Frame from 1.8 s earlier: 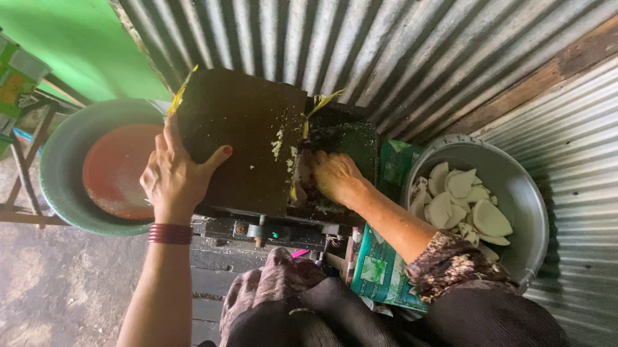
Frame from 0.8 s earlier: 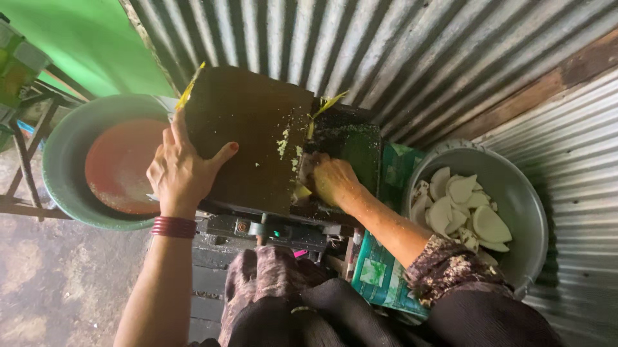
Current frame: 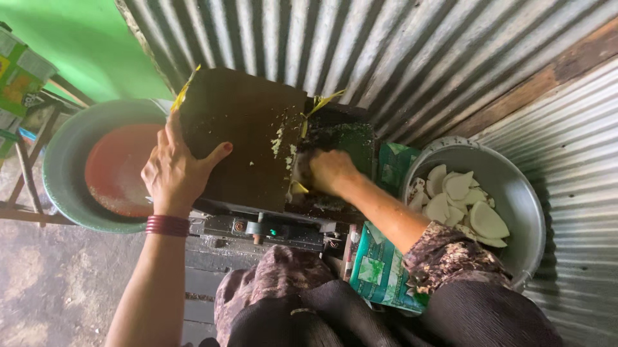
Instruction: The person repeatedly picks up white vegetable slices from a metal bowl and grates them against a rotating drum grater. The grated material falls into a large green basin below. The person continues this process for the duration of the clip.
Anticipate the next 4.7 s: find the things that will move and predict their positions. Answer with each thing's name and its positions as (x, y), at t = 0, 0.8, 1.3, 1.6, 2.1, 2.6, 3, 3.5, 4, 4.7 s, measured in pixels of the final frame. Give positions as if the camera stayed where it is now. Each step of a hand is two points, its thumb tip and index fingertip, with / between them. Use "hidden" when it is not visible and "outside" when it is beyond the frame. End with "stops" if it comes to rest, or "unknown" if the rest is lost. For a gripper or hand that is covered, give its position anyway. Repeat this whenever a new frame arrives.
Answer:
right hand: (311, 178)/(320, 169) (325, 171)/(320, 167) (320, 172)/(315, 167) (311, 175)/(311, 167) (318, 176)/(319, 176) (301, 180)/(313, 177) (308, 182)/(314, 181) (323, 176)/(321, 175) (312, 176)/(314, 174) (360, 165)/(360, 156)

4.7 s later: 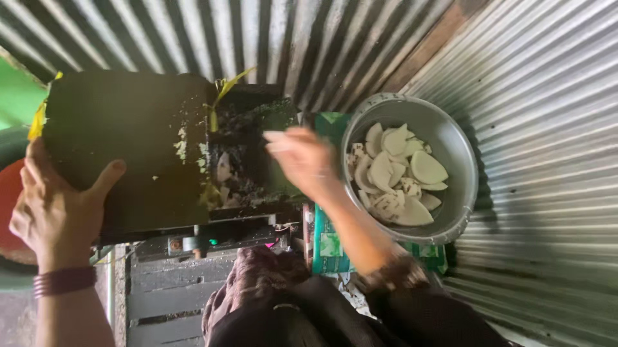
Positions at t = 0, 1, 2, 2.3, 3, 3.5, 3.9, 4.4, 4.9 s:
handful of white vegetable slices: hidden (384, 139) (238, 165) (232, 168) (230, 164) (228, 166) (236, 165) (234, 169) (231, 172)
right hand: (283, 153)/(280, 143) (400, 131)/(402, 119) (260, 172)/(257, 161) (257, 169)/(255, 166) (250, 168)/(250, 165) (245, 171)/(246, 166) (261, 167)/(263, 165) (254, 169)/(252, 162) (242, 177)/(243, 163)

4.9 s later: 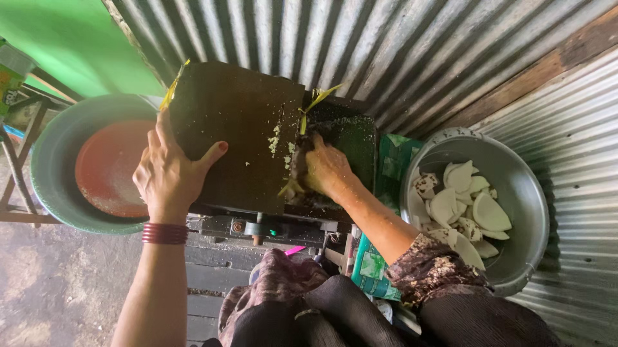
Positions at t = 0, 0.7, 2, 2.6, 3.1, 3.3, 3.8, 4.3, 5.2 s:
right hand: (309, 173)/(313, 160) (314, 171)/(318, 159) (320, 179)/(320, 174) (311, 183)/(314, 173) (304, 179)/(310, 178) (306, 181)/(309, 176) (301, 179)/(309, 176) (302, 190)/(310, 185) (408, 190)/(410, 180)

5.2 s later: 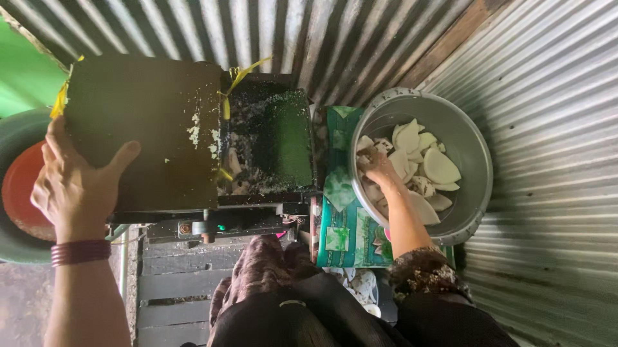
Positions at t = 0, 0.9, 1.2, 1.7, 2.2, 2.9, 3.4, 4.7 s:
handful of white vegetable slices: (369, 157) (245, 138) (245, 139) (241, 145) (242, 149) (246, 149) (241, 152) hidden
right hand: (358, 163)/(360, 153) (253, 147)/(249, 122) (269, 147)/(265, 140) (262, 153)/(261, 146) (262, 160)/(263, 156) (267, 157)/(261, 149) (254, 161)/(246, 142) (252, 163)/(249, 152)

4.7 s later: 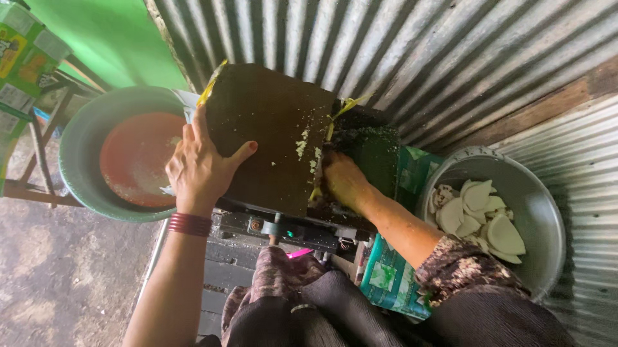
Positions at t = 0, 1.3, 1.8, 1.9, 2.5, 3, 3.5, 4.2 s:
handful of white vegetable slices: hidden hidden hidden (457, 191) (469, 182) (330, 166) (326, 166) hidden
right hand: (325, 178)/(324, 167) (318, 181)/(321, 178) (434, 180)/(438, 178) (443, 188)/(453, 177) (460, 185)/(464, 171) (345, 176)/(339, 170) (341, 171)/(338, 166) (333, 176)/(329, 170)

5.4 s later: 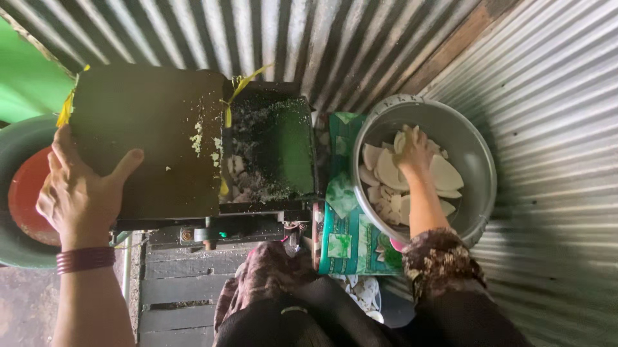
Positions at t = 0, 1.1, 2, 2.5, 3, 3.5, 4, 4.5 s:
handful of white vegetable slices: (406, 142) (293, 149) (237, 163) (235, 167) (230, 169) (232, 163) (231, 165) hidden
left hand: (142, 159)/(62, 134) (142, 161)/(60, 130) (139, 160)/(51, 128) stops
right hand: (388, 154)/(401, 126) (312, 154)/(301, 129) (268, 167)/(269, 168) (257, 172)/(247, 157) (242, 178)/(234, 161) (256, 170)/(238, 169) (248, 169)/(237, 165) (251, 173)/(248, 172)

